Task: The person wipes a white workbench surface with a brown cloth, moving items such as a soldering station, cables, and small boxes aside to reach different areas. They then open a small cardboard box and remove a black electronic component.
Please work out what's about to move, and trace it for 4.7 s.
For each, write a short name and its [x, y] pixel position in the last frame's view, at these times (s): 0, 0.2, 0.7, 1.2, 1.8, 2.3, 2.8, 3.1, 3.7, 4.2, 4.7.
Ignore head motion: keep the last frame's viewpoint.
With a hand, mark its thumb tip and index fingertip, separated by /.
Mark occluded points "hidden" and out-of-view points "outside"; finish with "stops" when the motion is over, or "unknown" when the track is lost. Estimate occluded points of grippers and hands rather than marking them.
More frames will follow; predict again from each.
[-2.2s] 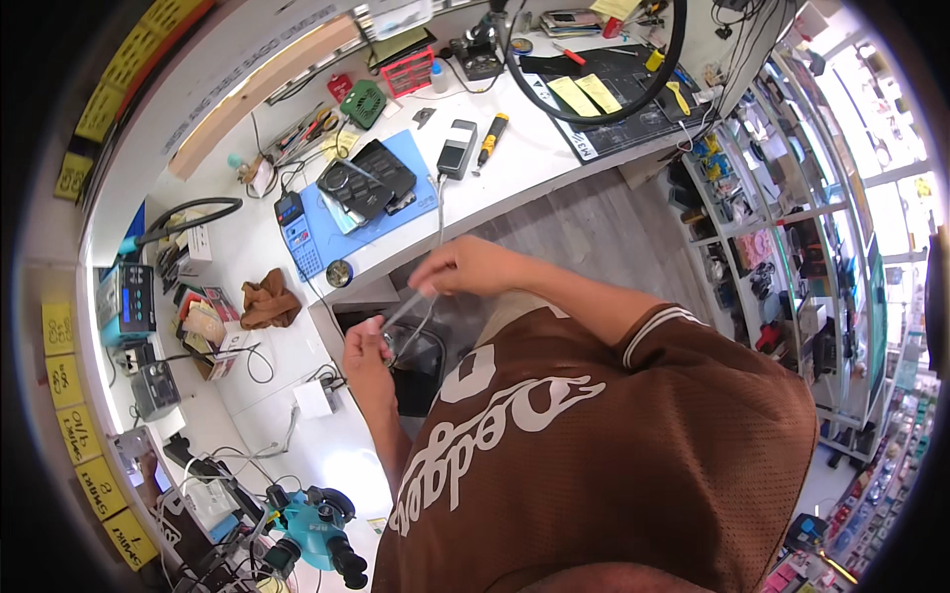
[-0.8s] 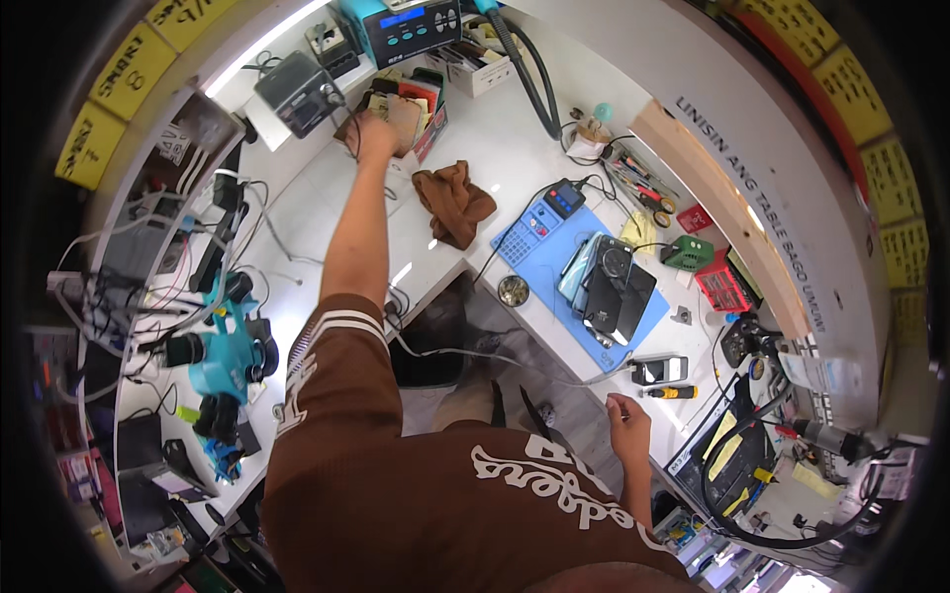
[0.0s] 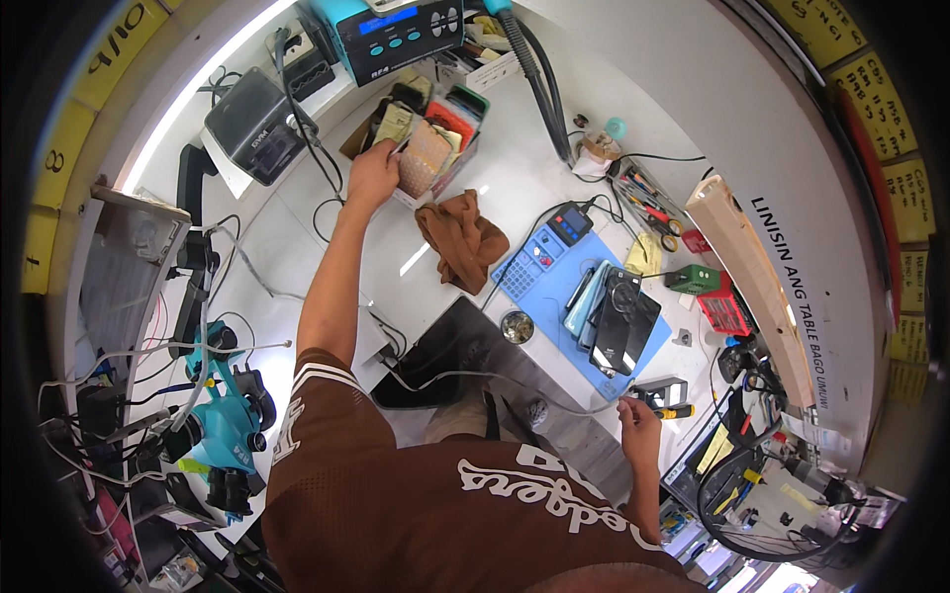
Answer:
white box of phone parts with yellow notes: [422, 141] [460, 142] [511, 107] [523, 100] [521, 100] [513, 99] [540, 119] [540, 119] [540, 119] hidden hidden
gray charging cable: [505, 380] [505, 380] [505, 380] [505, 380] [505, 380] [505, 380] [519, 384] [494, 387] [462, 448] stops
black hot air station hose: [546, 96] [546, 96] [546, 96] [546, 96] [592, 78] [571, 109] [576, 121] [576, 121] hidden hidden hidden
left hand: [396, 156]/[395, 150] [431, 154]/[430, 145] [496, 116]/[492, 112] [506, 102]/[501, 97] [505, 106]/[500, 104] [511, 95]/[504, 89] [526, 299]/[528, 284] [497, 389]/[501, 372] [463, 513]/[443, 502] outside outside
right hand: [622, 406]/[622, 402] [615, 399]/[615, 394] [610, 418]/[611, 414] [584, 274]/[601, 237] [600, 101]/[608, 93] [569, 128]/[586, 109] [621, 381]/[615, 373] [536, 431]/[532, 415] [541, 498]/[487, 502] outside outside

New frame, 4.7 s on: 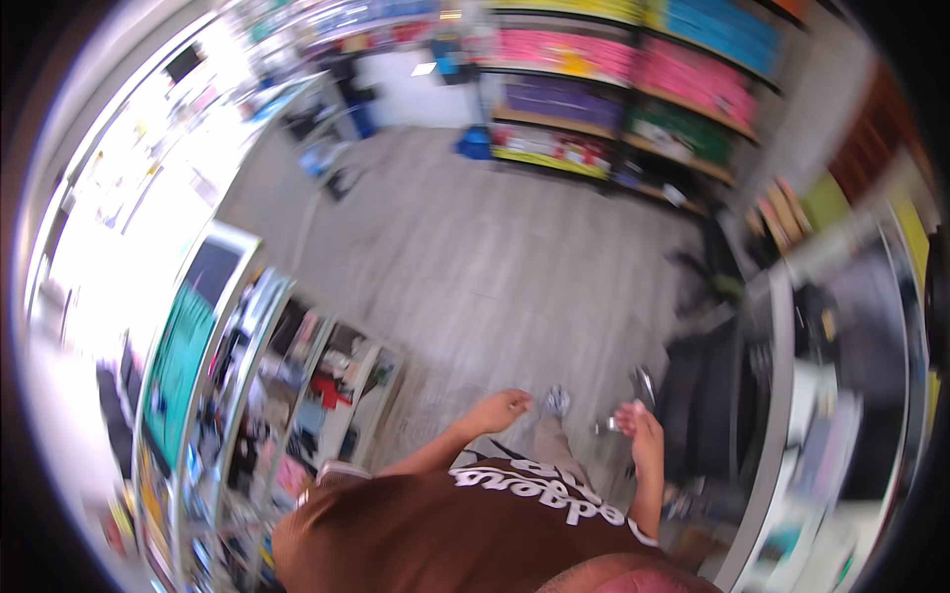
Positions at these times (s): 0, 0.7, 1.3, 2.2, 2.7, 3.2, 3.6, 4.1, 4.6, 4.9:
black and white M&K cardboard box: [663, 142] [663, 142] [666, 154] [665, 125] [653, 196] [531, 373] [449, 528] outside outside outside
white cardboard flap: hidden hidden hidden hidden hidden [560, 351] [466, 514] outside outside outside
left hand: [529, 406]/[529, 401] [497, 232]/[495, 236] [573, 143]/[571, 147] [645, 118]/[651, 120] [634, 165]/[639, 185] [547, 326]/[561, 352] [452, 498]/[456, 508] outside outside outside
right hand: [637, 408]/[622, 409] [588, 152]/[586, 164] [654, 147]/[660, 147] [649, 122]/[659, 117] [641, 186]/[672, 233] [494, 394]/[525, 402] [408, 527]/[438, 539] outside outside outside

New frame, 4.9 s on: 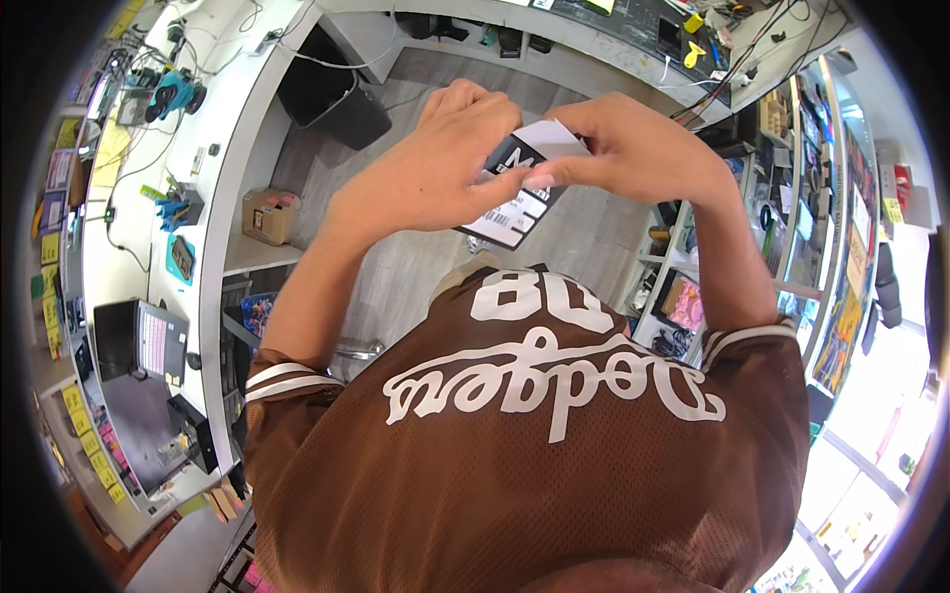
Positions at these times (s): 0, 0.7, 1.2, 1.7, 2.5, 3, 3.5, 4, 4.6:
black and white M&K cardboard box: [515, 190] [519, 70] [537, 52] [381, 58] [258, 70] [277, 28] [276, 2] [252, 26] [237, 47]
white cardboard flap: [549, 138] [580, 29] [574, 10] outside [275, 27] outside outside outside outside
left hand: [527, 175]/[505, 140] [552, 25]/[533, 44] [551, 9]/[539, 26] [386, 23]/[376, 23] [260, 45]/[261, 45] [281, 8]/[272, 21] outside [253, 7]/[260, 12] [231, 37]/[227, 53]
right hand: [539, 176]/[541, 157] [550, 2]/[546, 34] outside/[538, 15] [394, 0]/[397, 7] [260, 25]/[272, 26] outside outside outside/[254, 8] outside

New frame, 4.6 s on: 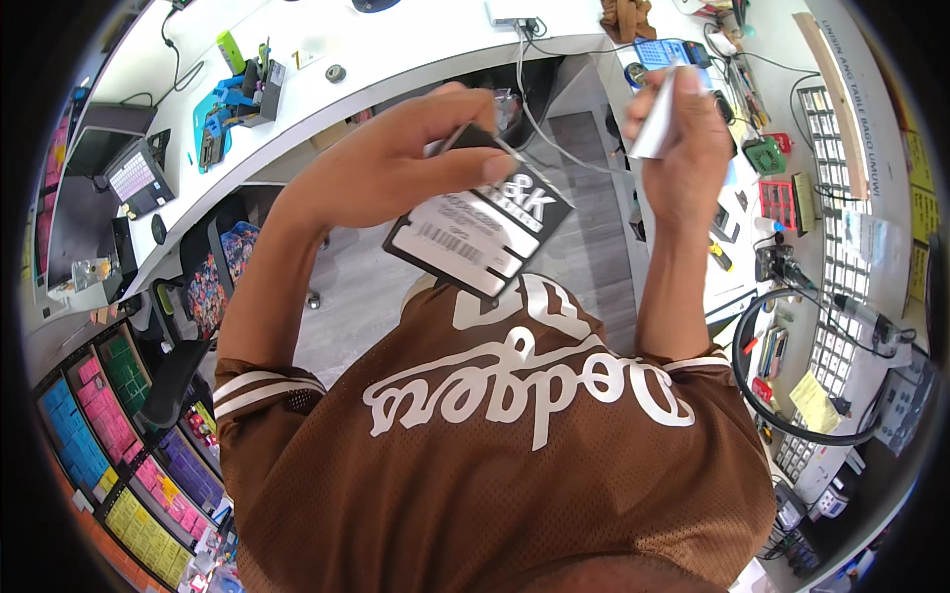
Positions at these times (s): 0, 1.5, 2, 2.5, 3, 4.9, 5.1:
black and white M&K cardboard box: [478, 215] [488, 127] [478, 106] [450, 175] [480, 181] [483, 169] [496, 172]
white cardboard flap: hidden [433, 96] [486, 73] [484, 142] [525, 141] [559, 111] [561, 47]
left hand: [495, 173]/[460, 167] [449, 101]/[465, 92] [449, 110]/[438, 75] [424, 122]/[453, 115] [495, 159]/[490, 80] [466, 227]/[494, 48] [501, 221]/[507, 51]
right hand: [688, 77]/[644, 79] [497, 207]/[550, 90] [498, 123]/[507, 89] [514, 165]/[489, 128] [504, 158]/[516, 117] [588, 167]/[566, 75] [585, 151]/[530, 90]

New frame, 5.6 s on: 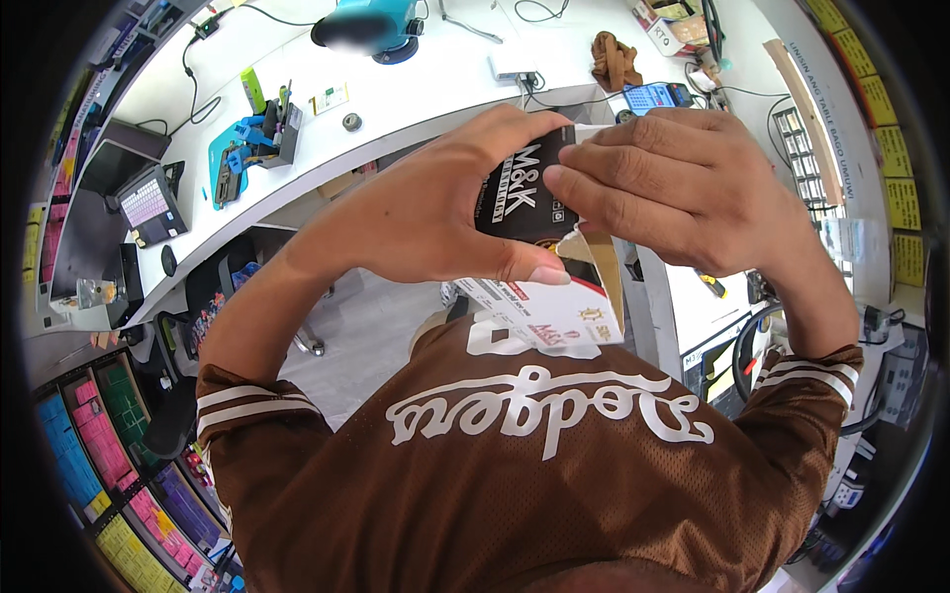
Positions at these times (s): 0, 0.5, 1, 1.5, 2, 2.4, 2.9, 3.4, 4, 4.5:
black and white M&K cardboard box: [546, 237] [549, 241] [537, 212] [532, 212] [508, 137] [528, 145] [526, 128] [515, 111] [522, 170] [485, 98]
white cardboard flap: [589, 135] hidden hidden hidden [567, 135] [587, 166] [585, 157] [583, 136] hidden hidden
left hand: [552, 280]/[553, 127] [545, 279]/[560, 121] [550, 261]/[544, 107] [540, 259]/[549, 104] [500, 200]/[548, 43] [474, 187]/[578, 60] [459, 176]/[590, 60] [480, 169]/[578, 33] [567, 181]/[566, 142] [583, 175]/[588, 141]
right hand: [604, 216]/[566, 177] [600, 226]/[562, 189] [593, 191]/[563, 171] [585, 204]/[564, 181] [595, 110]/[574, 79] [580, 91]/[565, 113] [586, 75]/[597, 118] [577, 65]/[562, 84] [623, 172]/[628, 169] [628, 178]/[638, 168]

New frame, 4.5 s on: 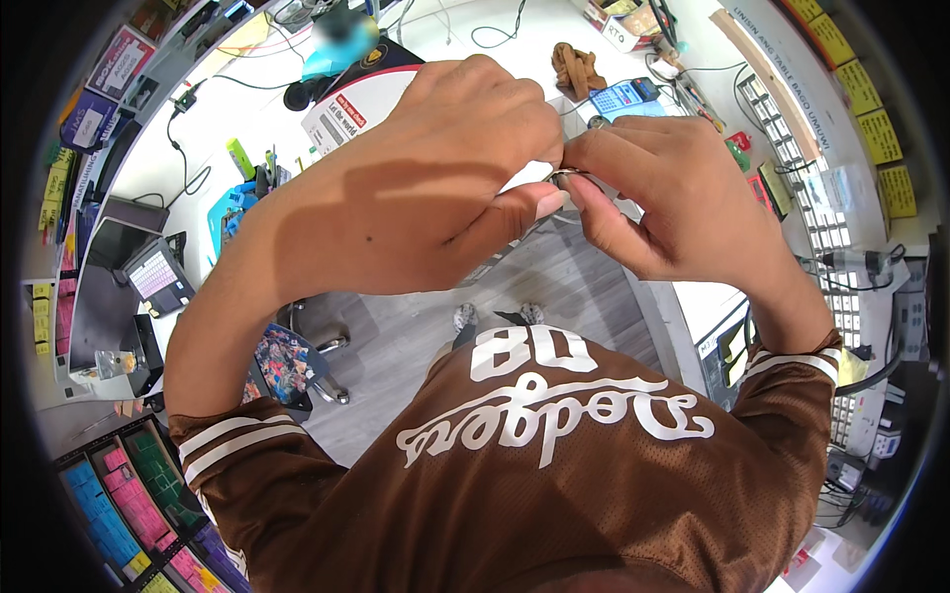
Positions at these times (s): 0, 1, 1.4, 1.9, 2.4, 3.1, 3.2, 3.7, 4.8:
black and white M&K cardboard box: [438, 148] [462, 170] [459, 175] [525, 264] [515, 291] [506, 246] [502, 248] [376, 301] [588, 220]
white cardboard flap: hidden hidden [590, 186] [612, 184] [592, 210] [648, 161] [648, 167] [508, 217] hidden
left hand: [536, 200]/[537, 167] [536, 203]/[545, 168] [537, 208]/[542, 161] [561, 248]/[533, 202] [550, 269]/[530, 222] [527, 223]/[502, 195] [520, 219]/[487, 211] [353, 298]/[344, 292] [587, 219]/[563, 188]
right hand: [583, 191]/[591, 179] [571, 189]/[588, 188] [580, 207]/[584, 189] [583, 210]/[559, 214] [574, 224]/[547, 230] [630, 113]/[617, 118] [647, 83]/[630, 94] [504, 196]/[505, 210] [614, 223]/[611, 210]

